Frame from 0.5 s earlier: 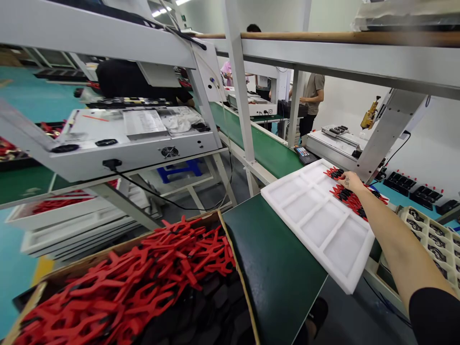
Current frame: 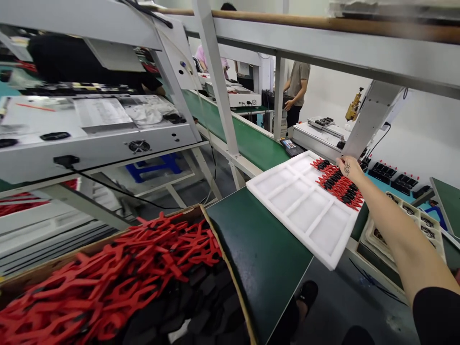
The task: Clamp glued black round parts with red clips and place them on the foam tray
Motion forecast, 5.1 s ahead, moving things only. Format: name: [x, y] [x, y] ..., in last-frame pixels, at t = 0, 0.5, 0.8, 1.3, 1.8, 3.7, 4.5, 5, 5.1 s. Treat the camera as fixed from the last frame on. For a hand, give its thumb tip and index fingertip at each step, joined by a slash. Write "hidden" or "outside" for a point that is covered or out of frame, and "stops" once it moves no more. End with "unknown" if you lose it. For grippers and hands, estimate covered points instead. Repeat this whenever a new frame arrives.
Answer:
black round watch case: hidden [364, 224] [364, 224] [364, 224] [393, 251] hidden hidden hidden hidden
right hand: [334, 162]/[336, 160] [380, 300]/[371, 295] outside unknown

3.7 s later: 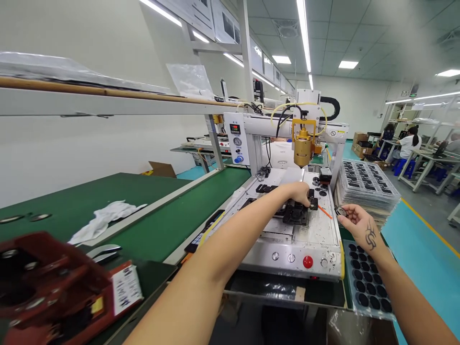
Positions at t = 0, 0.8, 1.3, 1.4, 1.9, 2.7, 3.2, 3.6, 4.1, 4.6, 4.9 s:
black round watch case: [341, 212] [305, 201] [303, 201] [303, 200] [296, 193] stops
black round watch case: [310, 198] [275, 205] [247, 242] [247, 248] [267, 309] [259, 307] [256, 315] [253, 318] [257, 318] [245, 312] [244, 318]
clear plastic film strip: hidden hidden hidden hidden [284, 296] [267, 294] [265, 294] [272, 302] [277, 300] [257, 296] [255, 297]
black round disc: hidden hidden hidden hidden hidden hidden hidden [290, 310] [319, 243] [325, 234] [325, 234]
left hand: [314, 200]/[312, 196] [277, 215]/[279, 202] [242, 254]/[250, 233] [243, 260]/[252, 239] [266, 320]/[271, 300] [260, 323]/[266, 303] [256, 333]/[262, 312] [251, 332]/[258, 314] [256, 335]/[260, 315] [246, 330]/[250, 308] [243, 336]/[248, 318]
right hand: [337, 214]/[341, 210] [305, 203]/[306, 202] [306, 202]/[308, 203] [305, 201]/[308, 202] [330, 253]/[340, 250] [276, 293]/[264, 290] [269, 304]/[262, 299] [288, 314]/[277, 314] [308, 253]/[307, 246] [260, 297]/[258, 294] [260, 306]/[253, 301]

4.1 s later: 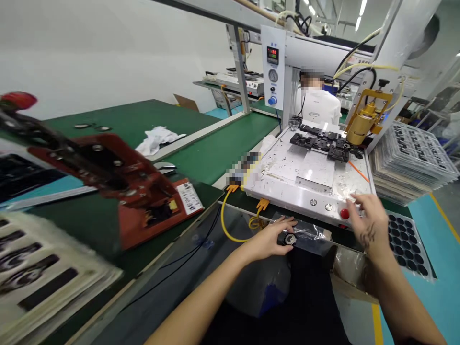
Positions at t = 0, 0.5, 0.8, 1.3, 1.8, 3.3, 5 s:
black round watch case: [290, 240] [280, 234] [279, 237] [277, 238] [279, 238] [271, 236] [277, 264]
clear plastic film strip: [308, 232] [290, 226] [287, 226] [294, 229] [300, 229] [295, 226] [344, 266]
black round disc: [350, 199] [358, 193] stops
black round disc: hidden hidden hidden [291, 241] [344, 190] stops
left hand: [289, 249]/[292, 238] [281, 245]/[284, 232] [278, 248]/[282, 238] [276, 248]/[281, 239] [277, 248]/[282, 239] [270, 246]/[274, 237] [279, 272]/[280, 257]
right hand: [345, 204]/[344, 199] [291, 227]/[288, 224] [291, 232]/[284, 228] [291, 247]/[285, 248] [349, 186]/[348, 189] [286, 254]/[283, 254] [338, 251]/[338, 248]

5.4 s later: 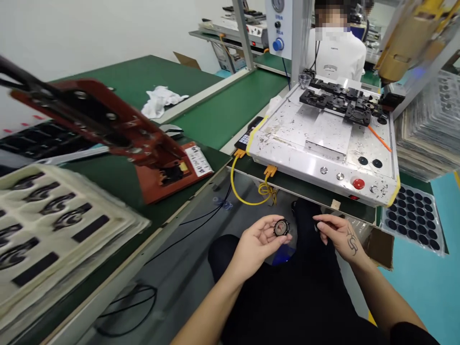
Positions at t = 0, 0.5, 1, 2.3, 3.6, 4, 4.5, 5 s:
black round watch case: [281, 228] [260, 228] [256, 228] [261, 230] [253, 224] [249, 229] [200, 244] outside
black round disc: [317, 226] [281, 217] [279, 220] [261, 228] [253, 222] [249, 227] [198, 243] outside
left hand: [288, 238]/[282, 220] [255, 228]/[263, 213] [247, 229]/[258, 213] [252, 233]/[263, 214] [250, 232]/[252, 227] [248, 236]/[251, 230] [192, 259]/[199, 250] outside
right hand: [317, 224]/[313, 219] [280, 214]/[287, 215] [279, 217]/[288, 223] [266, 226]/[275, 231] [254, 226]/[259, 220] [252, 230]/[252, 227] [210, 243]/[206, 240] outside

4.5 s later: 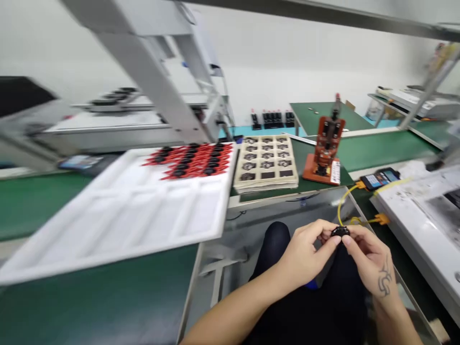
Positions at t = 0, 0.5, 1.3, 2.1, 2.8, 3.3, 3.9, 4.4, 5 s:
black round watch case: [340, 232] [235, 289] hidden hidden hidden hidden hidden hidden hidden
black round disc: [340, 230] [234, 287] hidden hidden hidden hidden hidden hidden hidden
left hand: [338, 237]/[339, 234] [238, 293]/[238, 257] unknown
right hand: [343, 236]/[340, 231] [246, 282]/[226, 286] outside unknown

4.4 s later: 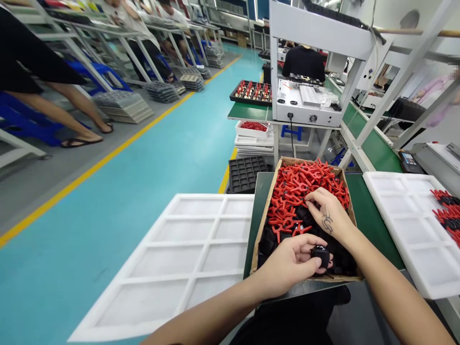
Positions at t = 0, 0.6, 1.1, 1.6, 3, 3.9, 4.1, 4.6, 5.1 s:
black round watch case: [321, 256] [322, 264] [322, 267] [322, 265] [324, 255] [335, 258] [346, 255] [355, 251] [357, 238]
black square pad: [322, 258] [323, 266] [323, 270] [323, 268] [324, 258] [335, 260] [346, 256] [354, 252] [357, 238]
red spring clip: hidden hidden hidden [301, 212] [338, 260] [349, 266] [359, 262] [367, 260] [372, 252]
red spring clip: hidden hidden hidden hidden hidden hidden [291, 215] [292, 208] [348, 263]
left hand: [331, 264]/[328, 248] [330, 276]/[332, 256] [328, 280]/[332, 260] [330, 280]/[330, 259] [330, 262]/[332, 247] [311, 235]/[317, 229] [295, 214]/[296, 216] [296, 204]/[295, 206] [350, 257]/[340, 257]
right hand: [309, 202]/[304, 204] [284, 208]/[292, 211] [296, 211]/[303, 221] [300, 213]/[305, 219] [341, 263]/[335, 262] [354, 264]/[347, 262] [367, 263]/[357, 258] [376, 264]/[366, 256] [382, 255]/[366, 247]

